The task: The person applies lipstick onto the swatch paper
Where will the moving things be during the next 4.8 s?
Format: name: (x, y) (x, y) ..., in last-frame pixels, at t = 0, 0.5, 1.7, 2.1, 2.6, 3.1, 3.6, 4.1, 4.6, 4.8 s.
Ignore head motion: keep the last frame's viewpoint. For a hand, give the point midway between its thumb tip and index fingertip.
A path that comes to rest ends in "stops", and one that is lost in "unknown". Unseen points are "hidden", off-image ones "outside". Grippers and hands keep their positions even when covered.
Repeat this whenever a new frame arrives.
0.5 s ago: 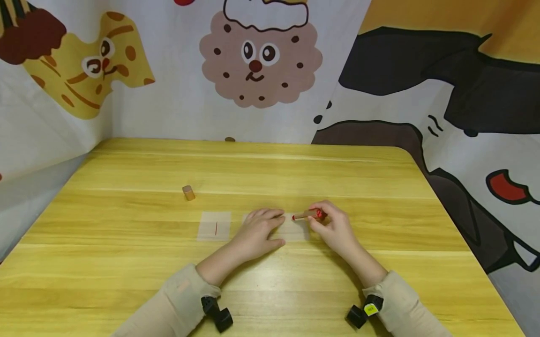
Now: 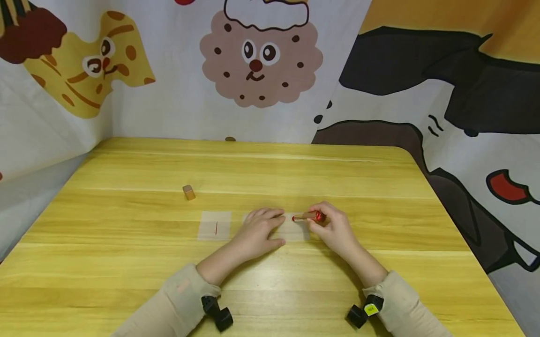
red lipstick in gold tube: (310, 216) (310, 220) hidden (316, 210) (318, 208) (318, 206) (316, 206) (312, 208) (307, 213) (303, 216)

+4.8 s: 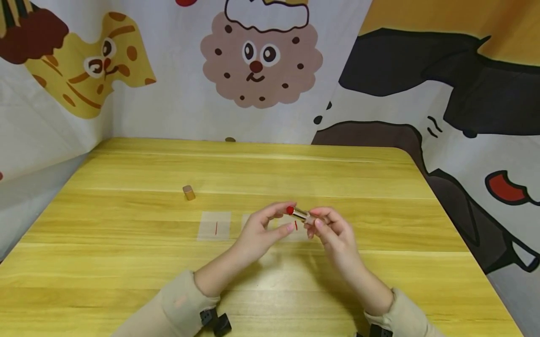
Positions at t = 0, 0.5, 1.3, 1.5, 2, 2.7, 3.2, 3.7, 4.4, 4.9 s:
red lipstick in gold tube: (303, 216) (300, 220) (298, 225) stops
left hand: (297, 215) (297, 218) (296, 223) stops
right hand: (314, 219) (311, 223) (308, 228) (306, 229) (305, 231) (303, 232) stops

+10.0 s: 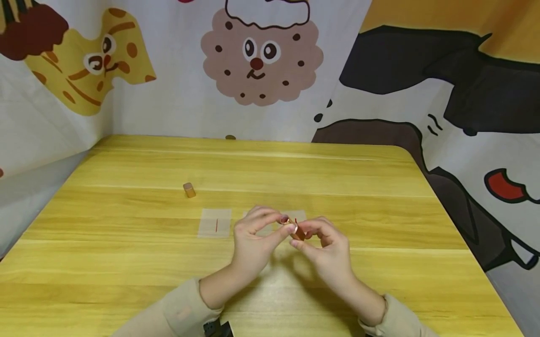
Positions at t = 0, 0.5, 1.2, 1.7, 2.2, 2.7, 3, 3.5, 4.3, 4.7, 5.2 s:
left hand: (292, 224) (294, 225) (294, 228) (294, 228) (293, 228) (294, 224) (294, 227) (293, 230) (292, 224) (282, 215) (260, 194)

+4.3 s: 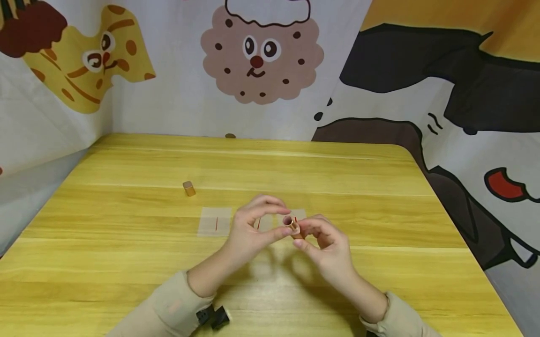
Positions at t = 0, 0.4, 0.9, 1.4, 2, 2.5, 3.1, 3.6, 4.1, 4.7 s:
left hand: (292, 223) (283, 213) (260, 193) unknown

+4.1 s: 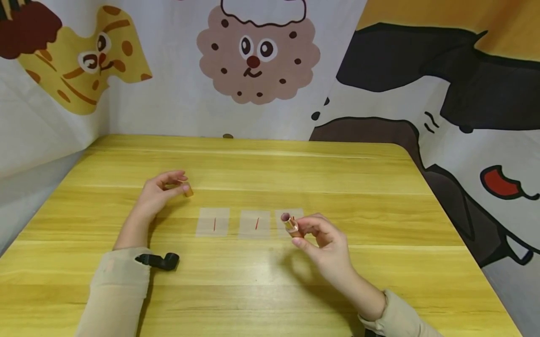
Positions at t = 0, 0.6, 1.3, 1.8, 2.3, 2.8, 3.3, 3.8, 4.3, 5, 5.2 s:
red lipstick in gold tube: (292, 226) (292, 226) (291, 226) (291, 226) (291, 226) (291, 227) (289, 228) (288, 228) (289, 231) (290, 235) (292, 237)
rose gold lipstick cap: (187, 189) (187, 189) (188, 186) (196, 178) (206, 175) (224, 182) (243, 198) (260, 213) (271, 219) (277, 224) (281, 227)
left hand: (186, 179) (189, 186) (188, 181) (196, 175) (205, 170) (224, 179) (246, 196) (263, 210) (273, 218) (281, 223) (284, 227)

